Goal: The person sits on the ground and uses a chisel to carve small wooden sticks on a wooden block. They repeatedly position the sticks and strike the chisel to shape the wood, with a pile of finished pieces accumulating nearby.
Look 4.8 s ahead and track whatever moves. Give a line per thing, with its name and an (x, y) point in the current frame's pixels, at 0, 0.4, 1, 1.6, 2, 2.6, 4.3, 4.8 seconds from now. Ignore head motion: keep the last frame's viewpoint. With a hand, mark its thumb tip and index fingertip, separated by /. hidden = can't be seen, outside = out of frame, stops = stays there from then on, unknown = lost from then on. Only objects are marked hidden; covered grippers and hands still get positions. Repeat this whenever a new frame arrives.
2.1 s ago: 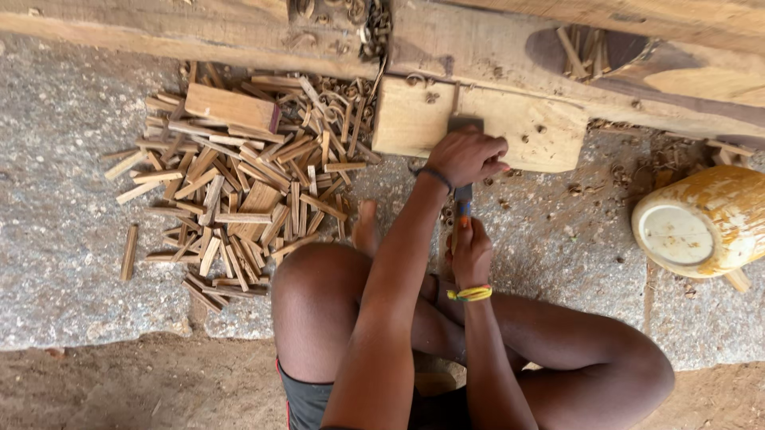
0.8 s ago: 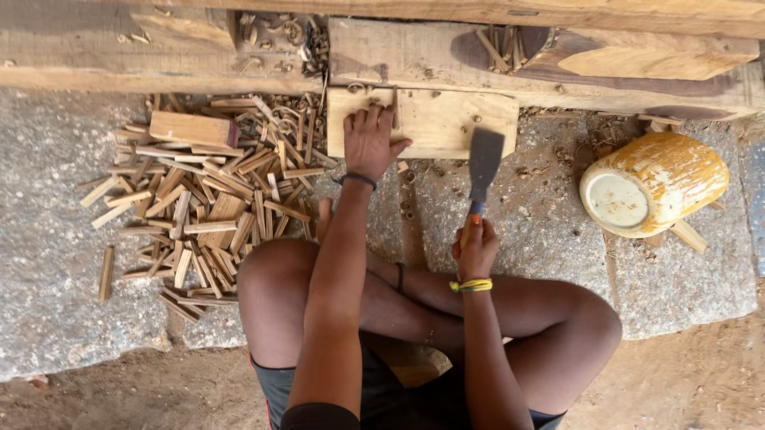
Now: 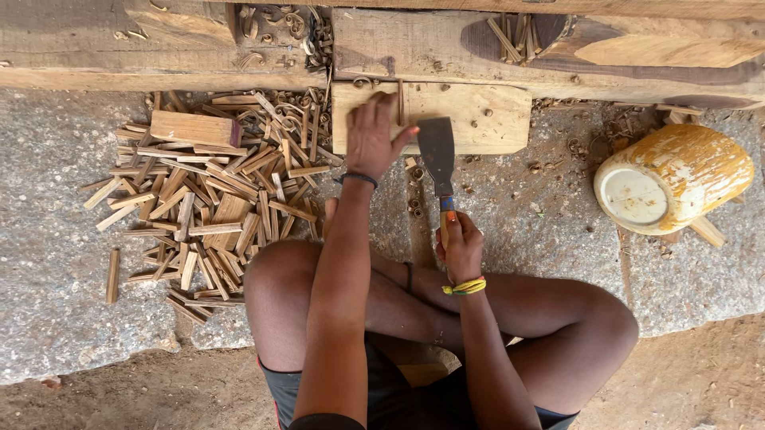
wide-blade chisel with blue collar: (443, 188) (435, 182) (481, 176) (448, 175) (446, 169) (445, 171) (444, 182) (444, 189)
thin wooden stick: (400, 103) (406, 95) (376, 101) (432, 70) (519, 43) hidden hidden hidden
left hand: (418, 129)/(391, 91) (442, 153)/(430, 113) (376, 115)/(362, 109) (430, 90)/(417, 93) (527, 54)/(506, 46) (511, 313)/(536, 287) (346, 417)/(335, 398) (188, 239)/(170, 232)
right hand: (453, 218)/(442, 216) (442, 208)/(432, 209) (479, 204)/(470, 206) (453, 204)/(452, 200) (448, 198)/(446, 195) (442, 200)/(444, 197) (446, 210)/(451, 207) (444, 214)/(442, 221)

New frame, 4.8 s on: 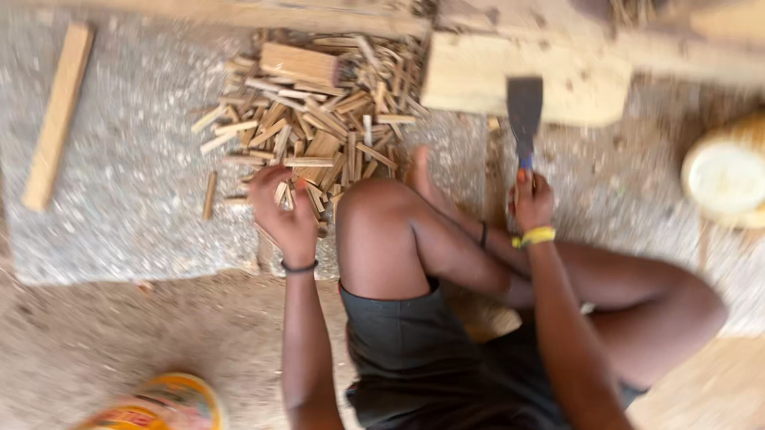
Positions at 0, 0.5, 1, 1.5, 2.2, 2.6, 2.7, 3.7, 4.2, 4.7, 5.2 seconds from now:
wide-blade chisel with blue collar: (525, 146) (517, 123) (516, 127) (512, 131) (529, 139) (520, 142) (520, 139) (519, 141) (515, 139) (516, 142) (521, 139)
thin wooden stick: hidden hidden hidden (331, 99) (489, 19) (483, 47) (484, 49) (480, 54) (479, 55) (471, 48) (477, 42)
left hand: (302, 176)/(288, 168) (298, 178)/(283, 164) (297, 168)/(279, 157) (333, 133)/(342, 123) (477, 66)/(489, 60) (472, 71)/(488, 61) (463, 70)/(485, 56) (460, 65)/(471, 34) (472, 63)/(473, 51) (474, 59)/(457, 61) (484, 30)/(457, 27)
right hand: (524, 172)/(521, 180) (517, 151)/(513, 160) (517, 157)/(512, 165) (511, 159)/(507, 169) (531, 173)/(528, 171) (524, 170)/(519, 170) (522, 168)/(517, 170) (519, 171)/(513, 173) (514, 168)/(511, 171) (512, 168)/(510, 172) (522, 172)/(515, 171)

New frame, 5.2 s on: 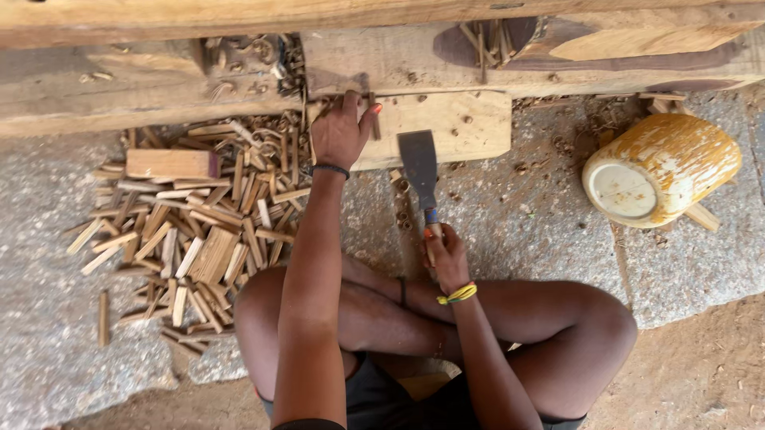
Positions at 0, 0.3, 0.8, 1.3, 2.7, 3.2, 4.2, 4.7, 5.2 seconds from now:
wide-blade chisel with blue collar: (428, 201) (425, 207) (418, 215) (418, 214) (404, 192) (403, 180) (425, 211) stops
left hand: (379, 105)/(355, 100) (423, 153)/(408, 127) (455, 196)/(446, 182) (455, 190)/(442, 184) (440, 167)/(427, 164) (444, 155)/(428, 153) (467, 197)/(450, 194) (461, 193)/(448, 192) (461, 190)/(440, 195)
right hand: (431, 233)/(426, 230) (427, 239)/(432, 222) (427, 245)/(428, 221) (427, 243)/(431, 220) (409, 219)/(411, 201) (410, 210)/(411, 192) (441, 237)/(435, 216) stops

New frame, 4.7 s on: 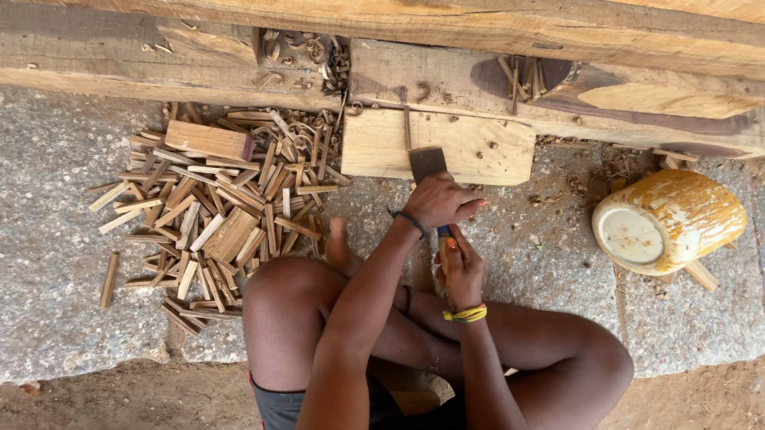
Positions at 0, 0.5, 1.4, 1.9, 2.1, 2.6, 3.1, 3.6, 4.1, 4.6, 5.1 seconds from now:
wide-blade chisel with blue collar: (441, 219) (441, 217) (438, 215) (430, 216) (428, 213) (427, 206) (425, 177) (428, 171) (473, 213) (455, 219) (456, 216)
left hand: (482, 206)/(468, 205) (483, 203)/(460, 206) (478, 199)/(461, 197) (474, 202)/(459, 195) (472, 201)/(461, 194) (468, 196)/(445, 195) (469, 167)/(441, 169) (473, 158)/(448, 155) (428, 150)/(421, 130) (410, 155)/(397, 127) (407, 155)/(391, 130)
right hand: (453, 245)/(450, 226) (455, 246)/(451, 225) (453, 244)/(449, 223) (435, 241)/(437, 220) (433, 240)/(435, 219) (431, 231)/(435, 212) (428, 202)/(431, 184) (429, 194)/(433, 179) (468, 241)/(475, 223) (452, 246)/(458, 232) (454, 246)/(463, 227)

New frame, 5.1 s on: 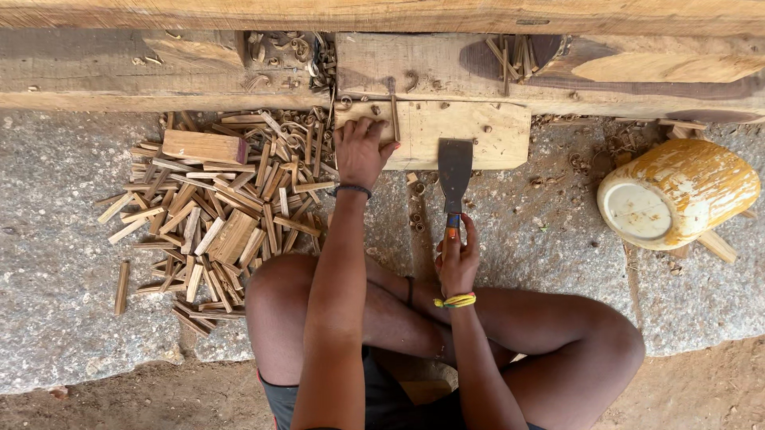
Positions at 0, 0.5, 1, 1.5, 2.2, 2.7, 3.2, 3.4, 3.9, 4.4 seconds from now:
wide-blade chisel with blue collar: (453, 204) (442, 204) (428, 207) (426, 205) (426, 208) (417, 203) (416, 175) (416, 171) (438, 201) (434, 205)
left hand: (400, 147)/(383, 122) (404, 149)/(381, 106) (467, 198)/(455, 185) (466, 192)/(446, 189) (461, 188)/(445, 186) (455, 179)/(440, 177) (458, 149)/(440, 151) (458, 145)/(440, 145) (481, 179)/(464, 179) (471, 179)/(454, 183)
right hand: (452, 234)/(461, 215) (447, 234)/(452, 213) (439, 236)/(437, 217) (439, 235)/(437, 215) (438, 236)/(436, 216) (426, 230)/(425, 211) (420, 199)/(423, 185) (419, 197)/(422, 183) (447, 230)/(445, 209) (445, 232)/(443, 213)

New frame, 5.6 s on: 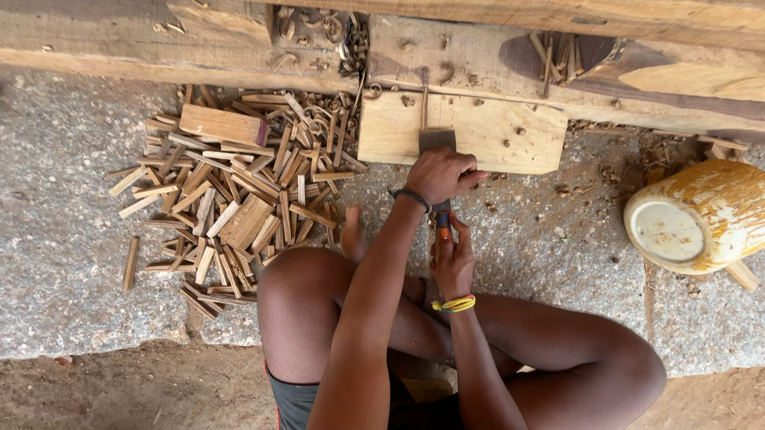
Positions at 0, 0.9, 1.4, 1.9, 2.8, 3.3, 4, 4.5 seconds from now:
wide-blade chisel with blue collar: (441, 204) (442, 175) (440, 164) (471, 210) (464, 209) (451, 205) (448, 199) (441, 166)
left hand: (482, 176)/(467, 173) (484, 149)/(466, 149) (481, 137)/(467, 134) (425, 143)/(411, 110) (436, 147)/(416, 102) (496, 200)/(482, 184) (493, 182)/(469, 177) (490, 153)/(464, 151)
right hand: (448, 234)/(447, 216) (444, 200)/(445, 188) (445, 190)/(448, 175) (470, 235)/(474, 221) (469, 240)/(472, 222) (462, 234)/(459, 219) (452, 225)/(452, 213) (446, 195)/(443, 186)

